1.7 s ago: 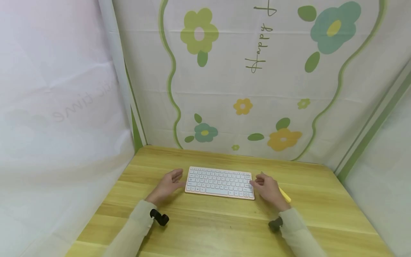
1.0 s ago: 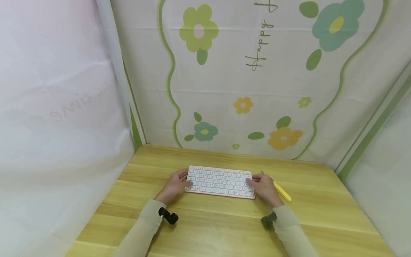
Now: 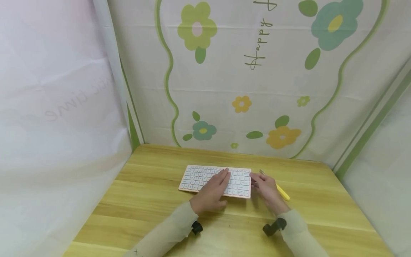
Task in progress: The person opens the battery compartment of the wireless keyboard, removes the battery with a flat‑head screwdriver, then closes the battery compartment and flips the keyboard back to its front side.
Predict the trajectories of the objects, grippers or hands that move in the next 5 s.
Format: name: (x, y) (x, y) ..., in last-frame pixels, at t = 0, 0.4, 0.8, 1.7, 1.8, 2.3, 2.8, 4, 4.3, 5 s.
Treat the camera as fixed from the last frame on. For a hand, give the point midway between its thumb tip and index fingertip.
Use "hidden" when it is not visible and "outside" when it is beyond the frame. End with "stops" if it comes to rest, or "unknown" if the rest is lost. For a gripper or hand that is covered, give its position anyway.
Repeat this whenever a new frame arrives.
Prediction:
pink and white wireless keyboard: (215, 181) (214, 181) (214, 182) (217, 146) (208, 153) (199, 164) (215, 170) (218, 187) stops
small pink battery cover: hidden hidden hidden hidden hidden hidden (243, 162) (241, 176) stops
left hand: (228, 189) (233, 188) (230, 182) (215, 152) (209, 149) (188, 154) (185, 161) (188, 186) (187, 187) (189, 183)
right hand: (251, 175) (251, 175) (250, 175) (241, 180) (238, 181) (230, 182) (249, 174) (252, 189) (251, 189) (242, 181)

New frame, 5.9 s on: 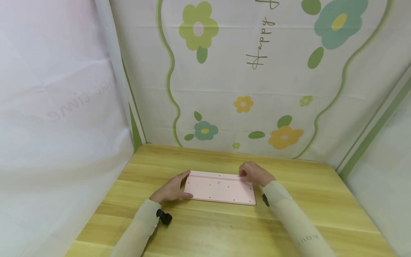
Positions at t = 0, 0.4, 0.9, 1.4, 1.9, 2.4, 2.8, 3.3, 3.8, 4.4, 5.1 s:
yellow-handled flat-head screwdriver: (283, 189) (283, 189) (283, 189) (283, 189) (283, 189) (283, 189) (283, 189) (283, 189) (280, 188) (279, 187) (269, 180)
right hand: (242, 180) (242, 180) (242, 180) (244, 177) (246, 171) (247, 169) (261, 169) (280, 183) (277, 190) (278, 187) (267, 181)

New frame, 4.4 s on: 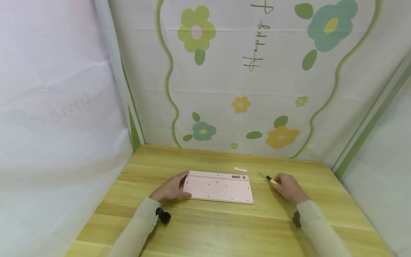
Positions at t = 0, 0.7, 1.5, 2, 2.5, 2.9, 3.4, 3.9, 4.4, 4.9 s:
yellow-handled flat-head screwdriver: (274, 182) (263, 175) (250, 172) (244, 171) (251, 170) (255, 173) (257, 175) (266, 173) (275, 178) (274, 183)
right hand: (274, 186) (264, 180) (256, 176) (250, 172) (254, 176) (258, 177) (260, 180) (267, 176) (275, 181) (275, 187)

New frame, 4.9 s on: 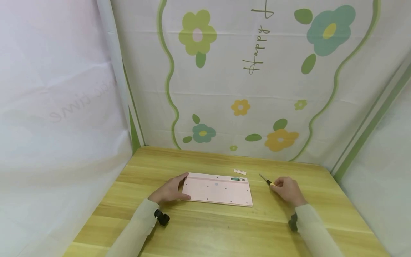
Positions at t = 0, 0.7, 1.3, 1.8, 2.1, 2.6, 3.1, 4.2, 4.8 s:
small green battery: (236, 178) (236, 178) (236, 178) (235, 178) (235, 179) (231, 169) (224, 166) stops
right hand: (274, 189) (269, 185) (241, 181) (240, 182) (239, 182) (234, 172) (226, 169) (235, 166) (241, 173)

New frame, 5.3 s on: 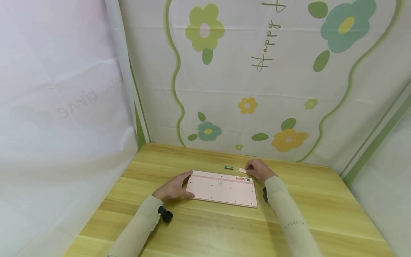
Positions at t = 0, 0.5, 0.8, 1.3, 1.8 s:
small pink battery cover: (245, 171) (244, 172) (245, 175) (244, 179) (243, 180)

